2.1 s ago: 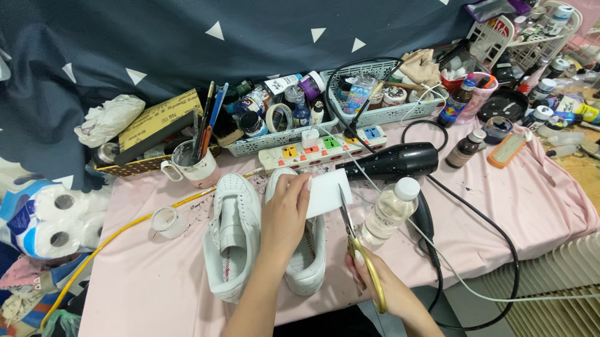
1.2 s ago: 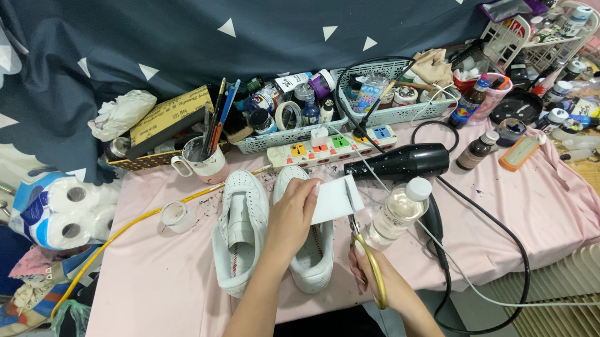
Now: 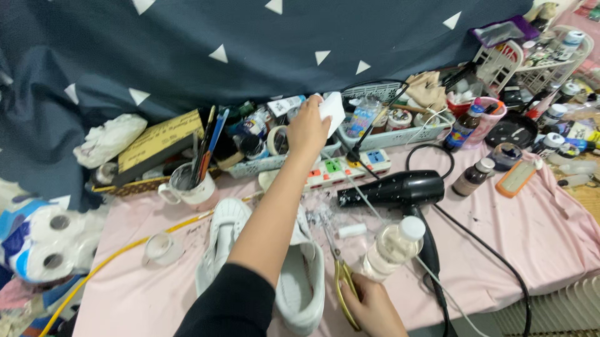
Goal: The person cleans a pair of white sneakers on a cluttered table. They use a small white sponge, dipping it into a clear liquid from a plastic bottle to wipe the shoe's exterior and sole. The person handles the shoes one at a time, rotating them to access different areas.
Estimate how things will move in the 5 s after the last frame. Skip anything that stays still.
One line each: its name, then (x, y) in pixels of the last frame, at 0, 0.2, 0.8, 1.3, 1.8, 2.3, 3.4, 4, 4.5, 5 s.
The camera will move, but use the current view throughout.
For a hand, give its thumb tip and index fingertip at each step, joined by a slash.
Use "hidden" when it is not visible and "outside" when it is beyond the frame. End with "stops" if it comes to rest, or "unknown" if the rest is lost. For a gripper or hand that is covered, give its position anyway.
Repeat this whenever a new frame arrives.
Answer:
gold-handled scissors: (339, 263) (341, 271) (395, 294) (440, 136) (382, 118) (387, 127) stops
large white sponge block: (331, 110) (341, 112) (346, 130) stops
small white sponge piece: (352, 230) (352, 230) (352, 230) (352, 230) (358, 225) (343, 219) (366, 279) outside (346, 303) (337, 298)
clear plastic bottle: (392, 249) (392, 249) (392, 249) (392, 249) (392, 249) (392, 249) (396, 260) (380, 332) (390, 265) (378, 256)
white bottle cap: (412, 227) (412, 227) (412, 227) (412, 227) (412, 227) (412, 227) hidden (408, 304) hidden hidden
left hand: (329, 118)/(318, 102) (341, 111)/(327, 100) (342, 103)/(335, 104) (346, 243)/(342, 224) (346, 236)/(350, 228) (348, 220)/(350, 200) (413, 277)/(392, 240) (368, 307)/(419, 261) (402, 288)/(371, 256) (398, 275)/(359, 255)
right hand: (344, 285)/(348, 288) (345, 293)/(343, 293) (407, 321)/(391, 302) (441, 131)/(458, 129) (380, 123)/(383, 117) (416, 224)/(412, 207) (405, 251)/(414, 240) (425, 319)/(403, 299) (413, 262)/(414, 239) (397, 292)/(409, 253)

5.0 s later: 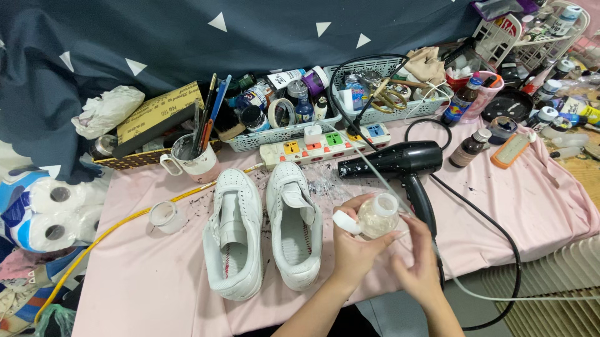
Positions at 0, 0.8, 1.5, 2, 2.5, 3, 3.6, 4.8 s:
small white sponge piece: (346, 223) (319, 214) (344, 218) (353, 219) (359, 225) stops
clear plastic bottle: (377, 218) (381, 221) (396, 248) (403, 244) (403, 237) (402, 233) stops
left hand: (396, 234)/(359, 216) (322, 208)/(316, 194) (338, 211)/(350, 199) (347, 216)/(357, 200) (346, 215)/(366, 208) stops
right hand: (394, 254)/(407, 216) (369, 247)/(381, 202) (392, 276)/(388, 215) (396, 271)/(388, 212) (396, 266)/(389, 207) (396, 262)/(388, 201) (397, 261)/(389, 204) (400, 260)/(394, 204)

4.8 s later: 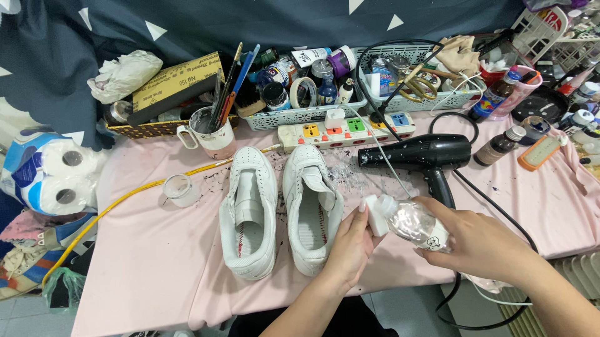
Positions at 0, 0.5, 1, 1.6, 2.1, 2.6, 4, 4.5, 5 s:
small white sponge piece: (376, 215) (376, 216) (374, 215) (374, 213) (370, 211) (356, 202) (372, 238) (373, 227) (374, 222)
clear plastic bottle: (422, 227) (423, 228) (422, 232) (424, 234) (425, 242) (411, 204) (396, 190) stops
white sneaker: (248, 213) (248, 213) (248, 213) (248, 213) (248, 213) (248, 213) (248, 213) (230, 211) (182, 231)
left hand: (361, 207)/(380, 200) (361, 205)/(382, 199) (357, 203)/(383, 199) (357, 202)/(383, 198) (354, 201)/(379, 196) (343, 197)/(359, 184) (257, 210)/(241, 199) (250, 229)/(232, 232) (198, 256)/(181, 257)
right hand: (418, 255)/(415, 198) (419, 257)/(415, 200) (419, 258)/(416, 201) (420, 264)/(416, 207) (418, 270)/(412, 214) (397, 214)/(416, 180) (385, 245)/(365, 231) (384, 230)/(368, 227) (385, 225)/(370, 218)

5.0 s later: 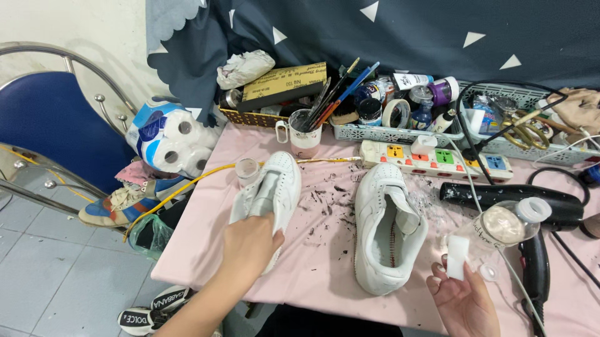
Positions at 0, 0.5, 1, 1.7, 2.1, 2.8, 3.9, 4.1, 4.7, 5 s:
small white sponge piece: (457, 256) (449, 249) (444, 257) (366, 244) (374, 231) (368, 242) (359, 280) (369, 249) (367, 262) (389, 261)
white sneaker: (388, 227) (388, 227) (375, 220) (350, 211) stops
left hand: (281, 234)/(267, 230) (376, 249)/(361, 222) (386, 228)/(373, 227) (334, 217)/(338, 215) (336, 219)/(341, 217) (337, 219)/(340, 214) (337, 219)/(341, 216) (337, 220)/(341, 214) stops
right hand: (470, 263)/(451, 252) (461, 258)/(450, 244) (451, 267)/(444, 249) (377, 262)/(365, 246) (377, 244)/(379, 230) (376, 260)/(367, 237) (377, 295)/(371, 285) (382, 262)/(375, 247) (379, 272)/(372, 258) (399, 276)/(386, 261)

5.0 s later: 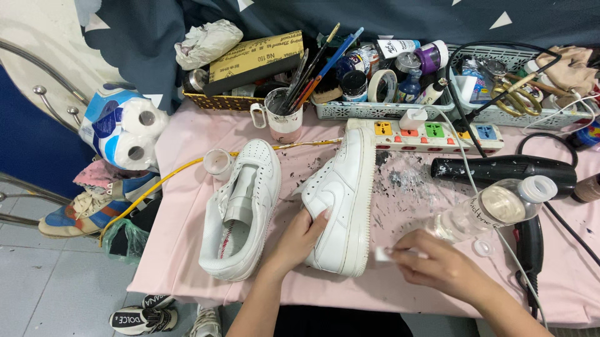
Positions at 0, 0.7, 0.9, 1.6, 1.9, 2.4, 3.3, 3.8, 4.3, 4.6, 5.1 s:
small white sponge piece: (384, 254) (366, 241) (374, 265) (404, 232) (377, 234) (342, 275) (349, 251) (356, 252) (351, 252) (372, 220) (378, 217)
white sneaker: (341, 200) (342, 202) (341, 202) (348, 206) (347, 211) (347, 214) (347, 215) (350, 217) stops
left hand: (327, 213)/(329, 202) (326, 214)/(323, 199) (325, 213)/(322, 196) (334, 212)/(328, 196) (328, 218)/(320, 207) (326, 219)/(319, 208) (327, 221)/(321, 205) (327, 222)/(320, 206) stops
right hand: (395, 267)/(382, 255) (383, 260)/(373, 245) (392, 288)/(382, 273) (407, 239)/(399, 221) (373, 251)/(368, 235) (354, 284)/(352, 275) (361, 260)/(356, 243) (367, 264)/(356, 252) (368, 262)/(356, 243) (384, 228)/(370, 221) (394, 227)/(385, 213)

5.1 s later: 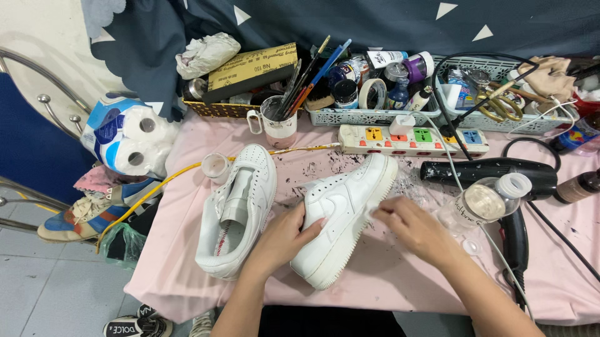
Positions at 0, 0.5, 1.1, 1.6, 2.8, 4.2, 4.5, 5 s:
small white sponge piece: (369, 214) (356, 240) (368, 221) (397, 183) (380, 237) stops
clear plastic bottle: (472, 207) (472, 207) (472, 207) (472, 207) (472, 207) (483, 206) stops
white bottle cap: (471, 246) (471, 246) (471, 246) (471, 246) (471, 246) (542, 195) (532, 180) (514, 184)
white sneaker: (343, 217) (343, 218) (343, 219) (339, 221) (320, 214) stops
left hand: (324, 222)/(315, 210) (322, 222)/(315, 207) (321, 224)/(314, 212) (319, 221)/(314, 205) (381, 264)/(352, 221) (489, 228)/(468, 181) stops
right hand: (386, 225)/(377, 212) (377, 245)/(363, 232) (365, 239)/(367, 221) (383, 199)/(385, 182) (471, 259)/(494, 249) (547, 204)/(547, 176) (534, 189)/(537, 165) (522, 188)/(517, 170)

